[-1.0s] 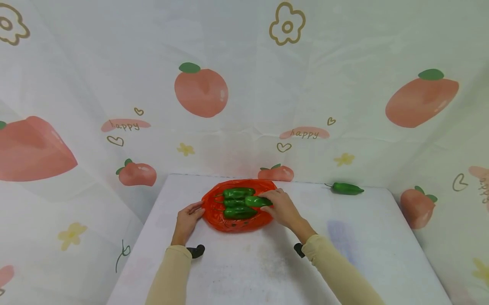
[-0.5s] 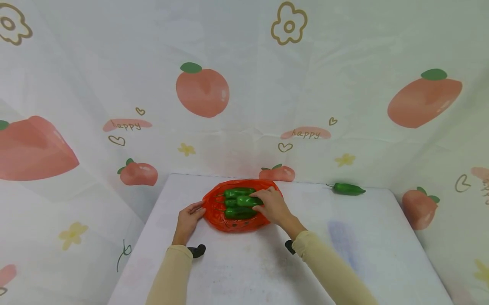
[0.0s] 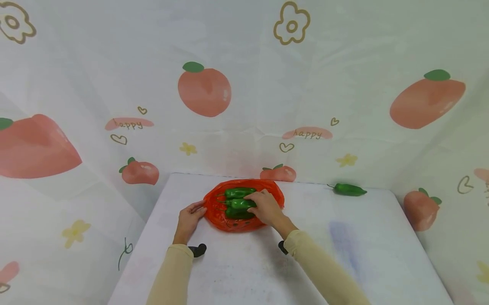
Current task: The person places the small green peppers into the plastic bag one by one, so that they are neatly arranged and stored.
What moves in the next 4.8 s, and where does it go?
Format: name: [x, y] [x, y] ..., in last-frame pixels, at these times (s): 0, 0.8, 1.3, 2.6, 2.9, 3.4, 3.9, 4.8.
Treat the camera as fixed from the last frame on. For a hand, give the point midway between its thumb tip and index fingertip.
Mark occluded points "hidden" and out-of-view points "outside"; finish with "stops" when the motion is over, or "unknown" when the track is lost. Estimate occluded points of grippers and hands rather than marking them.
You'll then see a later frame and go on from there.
right hand: [244, 206] [238, 206] [237, 206] [245, 196] [252, 196] [263, 197] [274, 198] [289, 201]

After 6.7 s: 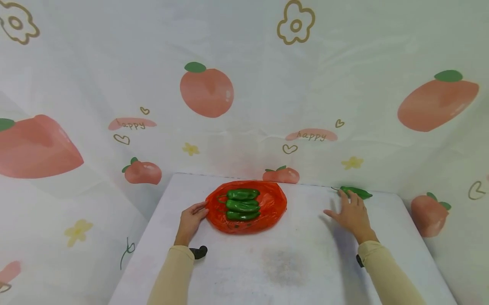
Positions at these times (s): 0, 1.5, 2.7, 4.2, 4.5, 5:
small green pepper with thin stem: [356, 193] [353, 193] [350, 194] [342, 197] [340, 196] [334, 196]
right hand: [332, 202] [347, 196] [351, 197] [340, 200] [339, 198] [335, 198]

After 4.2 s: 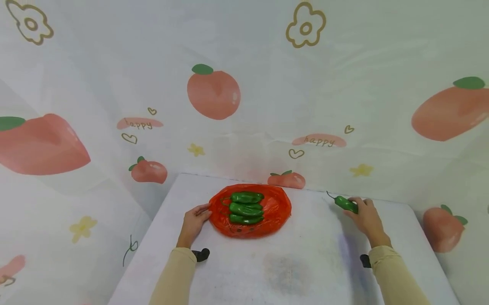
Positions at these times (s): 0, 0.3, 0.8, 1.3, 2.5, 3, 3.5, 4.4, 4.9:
small green pepper with thin stem: [348, 205] [346, 204] [340, 203] [331, 202] [310, 203] [299, 203] [290, 204] [269, 203] [259, 203]
right hand: [347, 207] [346, 206] [342, 205] [333, 204] [311, 205] [300, 206] [290, 206] [270, 207] [259, 206]

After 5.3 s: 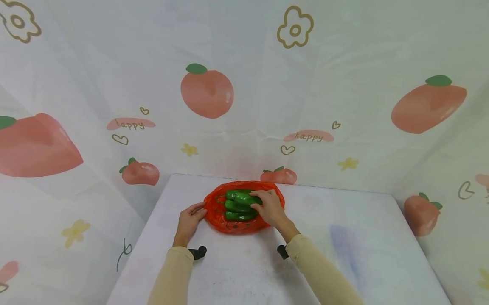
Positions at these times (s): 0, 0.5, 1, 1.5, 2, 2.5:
right hand: [248, 202] [242, 199] [238, 199] stops

